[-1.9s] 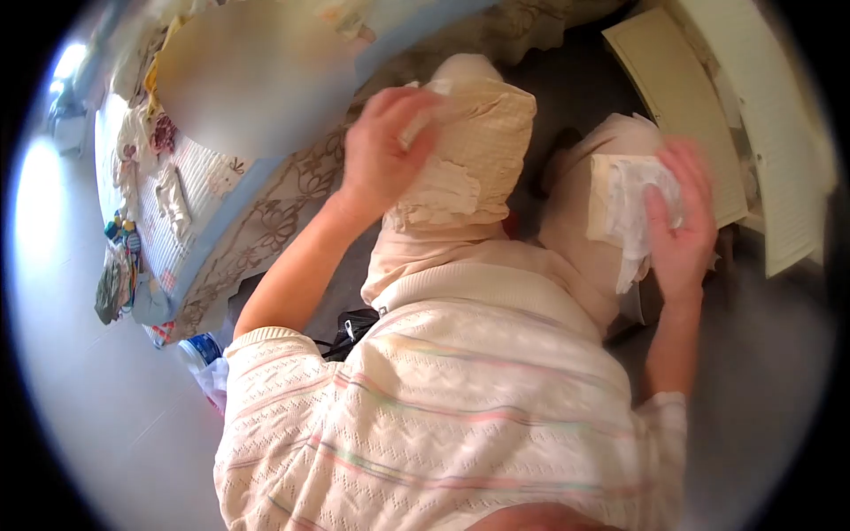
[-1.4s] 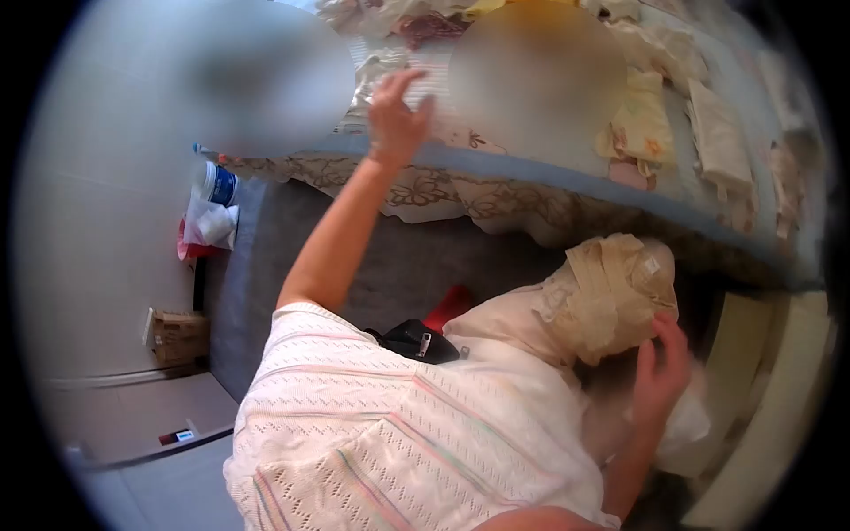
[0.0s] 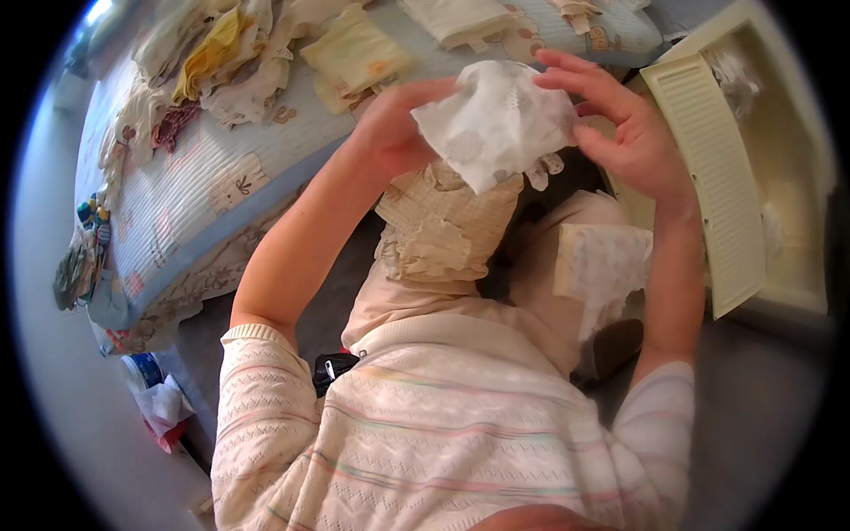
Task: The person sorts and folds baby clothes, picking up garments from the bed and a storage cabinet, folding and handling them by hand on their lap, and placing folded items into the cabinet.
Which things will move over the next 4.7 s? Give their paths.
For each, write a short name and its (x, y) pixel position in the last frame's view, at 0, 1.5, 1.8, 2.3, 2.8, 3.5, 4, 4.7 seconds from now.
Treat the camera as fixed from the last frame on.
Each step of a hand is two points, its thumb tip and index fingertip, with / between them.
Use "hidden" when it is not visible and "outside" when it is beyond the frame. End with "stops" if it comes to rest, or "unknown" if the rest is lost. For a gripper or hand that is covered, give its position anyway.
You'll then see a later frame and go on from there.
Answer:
white baby garment with grey tree print: (495, 122) (584, 86) (585, 77) (596, 95) (596, 74) (580, 79) (594, 89) (632, 112)
left hand: (453, 77)/(491, 83) (585, 50)/(590, 47) (589, 52)/(592, 50) (590, 71)/(597, 68) (573, 60)/(582, 69) (589, 81)/(595, 69) (597, 77)/(601, 68) (612, 104)/(628, 88)
right hand: (583, 137)/(540, 89) (654, 44)/(641, 35) (633, 86)/(615, 80) (665, 70)/(642, 53) (658, 39)/(645, 9) (637, 68)/(631, 45) (632, 92)/(617, 72) (679, 138)/(673, 102)

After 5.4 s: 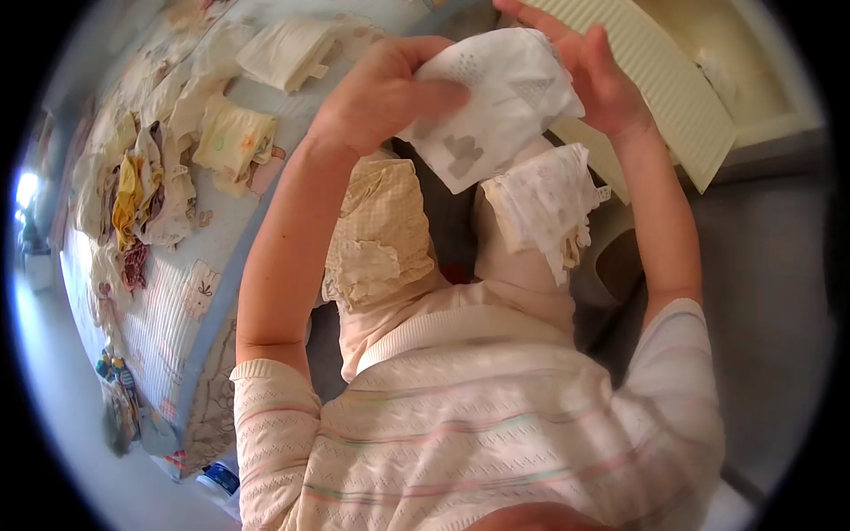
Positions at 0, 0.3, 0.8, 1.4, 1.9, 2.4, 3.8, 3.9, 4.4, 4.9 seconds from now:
white baby garment with grey tree print: (494, 104) (584, 148) (569, 195) (540, 187) (559, 200) (618, 187) (676, 21) (678, 23) (680, 23) (677, 14)
left hand: (467, 100)/(476, 75) (557, 143)/(566, 109) (543, 180)/(554, 145) (536, 232)/(525, 162) (537, 194)/(527, 176) (591, 175)/(602, 155) outside outside outside outside
right hand: (553, 42)/(504, 21) (598, 126)/(570, 94) (590, 177)/(591, 150) (544, 185)/(548, 146) (575, 168)/(571, 134) (660, 180)/(630, 145) (690, 32)/(686, 26) (692, 33)/(686, 26) (695, 34)/(688, 25) (693, 22)/(685, 15)

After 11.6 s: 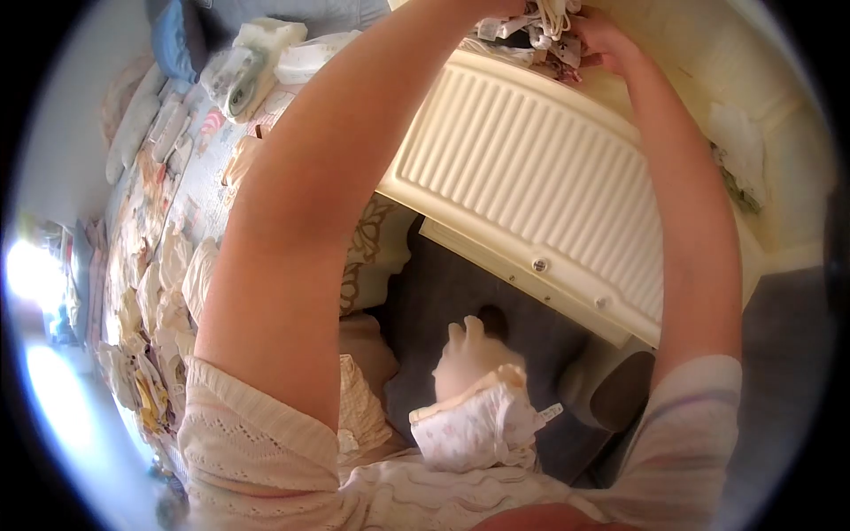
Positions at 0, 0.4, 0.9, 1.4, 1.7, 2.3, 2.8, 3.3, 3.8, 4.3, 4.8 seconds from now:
folded beige ruffled baby clothes: (361, 409) (361, 409) (361, 409) (361, 409) (361, 409) (361, 409) (361, 409) (361, 409) (361, 409) (361, 409) (315, 409)
stack of mixed folded baby clothes: (531, 33) (531, 32) (541, 29) (537, 31) (533, 34) (543, 11) outside stops
left hand: outside (515, 4)/outside (522, 27)/outside (507, 26)/outside (505, 31)/outside (505, 23)/outside (390, 322)/(416, 284) (297, 400)/(293, 381) (299, 435)/(283, 410) (280, 429)/(265, 411) (288, 466)/(275, 457)
right hand: (551, 12)/(553, 19) (659, 48)/(633, 24) (758, 176)/(730, 133) (578, 73)/(579, 58) (562, 69)/(562, 58) (760, 371)/(763, 350) unknown

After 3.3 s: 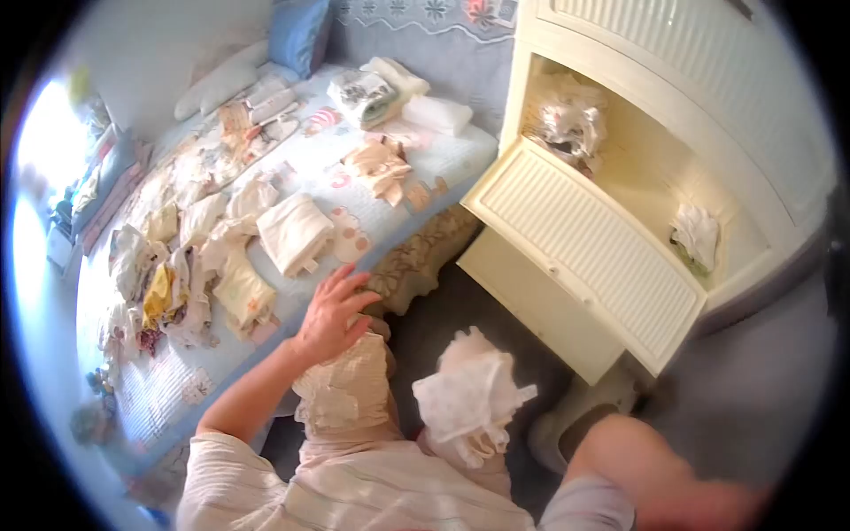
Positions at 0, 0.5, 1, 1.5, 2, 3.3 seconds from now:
folded beige ruffled baby clothes: (345, 385) (345, 385) (345, 385) (328, 369) (356, 375) (322, 361)
left hand: (365, 316)/(376, 294) (317, 376)/(312, 348) (296, 368)/(287, 348) (290, 402)/(283, 388) (312, 407)/(300, 381) (243, 389)/(269, 377)

